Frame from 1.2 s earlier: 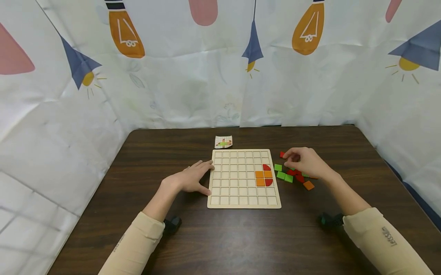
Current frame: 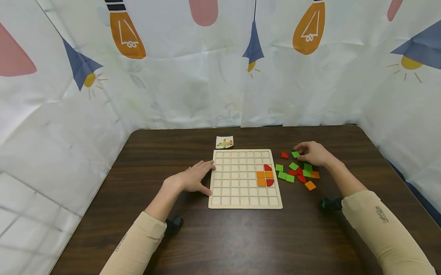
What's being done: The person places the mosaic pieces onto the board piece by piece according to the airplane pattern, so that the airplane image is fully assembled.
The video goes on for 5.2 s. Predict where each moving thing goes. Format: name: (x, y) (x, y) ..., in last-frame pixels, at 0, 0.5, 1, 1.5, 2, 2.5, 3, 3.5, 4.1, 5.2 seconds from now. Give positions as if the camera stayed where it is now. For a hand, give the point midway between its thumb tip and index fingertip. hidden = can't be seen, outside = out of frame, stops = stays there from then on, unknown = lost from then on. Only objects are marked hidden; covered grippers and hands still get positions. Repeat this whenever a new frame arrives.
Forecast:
green square tile: (296, 154) (295, 154) (293, 152) (284, 153) (271, 161) (261, 168) (255, 172) stops
right hand: (291, 155) (291, 155) (290, 154) (281, 155) (267, 163) (257, 170) (250, 175) (247, 176) (250, 174) (276, 166)

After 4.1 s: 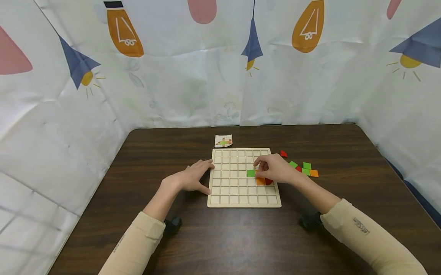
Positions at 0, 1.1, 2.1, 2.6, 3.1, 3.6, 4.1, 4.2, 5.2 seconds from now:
green square tile: hidden (278, 166) (278, 163) (279, 160) (274, 159) (268, 162) (264, 167) (263, 167) (256, 175)
right hand: (249, 173) (275, 165) (275, 166) (275, 163) (270, 162) (264, 165) (259, 169) (259, 170) (251, 178)

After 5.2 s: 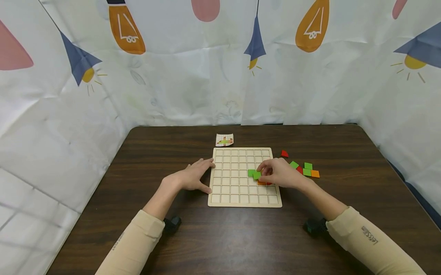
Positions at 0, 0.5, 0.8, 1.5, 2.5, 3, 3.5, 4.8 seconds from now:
right hand: (252, 178) (249, 181) (249, 184) (252, 179) (282, 165) (288, 166) (284, 164) (289, 162)

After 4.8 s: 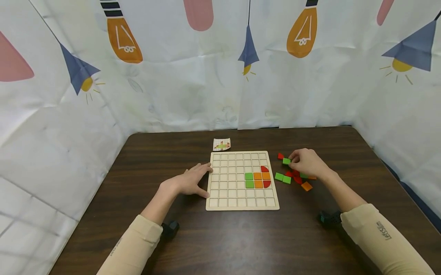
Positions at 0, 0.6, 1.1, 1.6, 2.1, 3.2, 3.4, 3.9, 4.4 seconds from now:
green square tile: (287, 161) (278, 163) (268, 166) (257, 169) (248, 173) (242, 176) stops
right hand: (285, 164) (277, 166) (266, 168) (255, 171) (245, 174) (237, 178) (236, 179) (241, 176) (259, 173)

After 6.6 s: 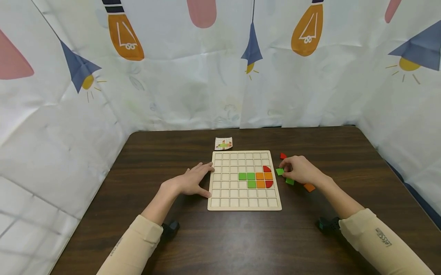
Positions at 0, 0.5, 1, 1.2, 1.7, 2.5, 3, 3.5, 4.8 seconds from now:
green square tile: (280, 172) (278, 168) (272, 169) (268, 171) (260, 174) (247, 180) (244, 182) stops
right hand: (277, 173) (274, 171) (267, 172) (264, 173) (255, 177) (242, 183) (238, 185) (238, 186) (286, 168)

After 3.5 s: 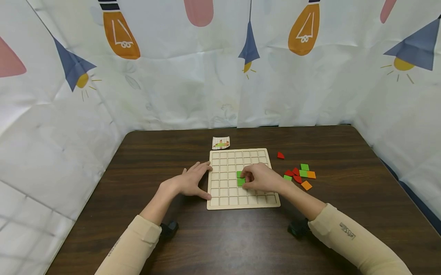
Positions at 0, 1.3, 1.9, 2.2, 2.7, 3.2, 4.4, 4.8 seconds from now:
green square tile: (305, 167) hidden (303, 167) (303, 165) (303, 165) (302, 162) (276, 161) (264, 165)
right hand: (236, 185) (284, 167) (299, 166) (299, 166) (299, 167) (298, 165) (272, 164) (260, 167)

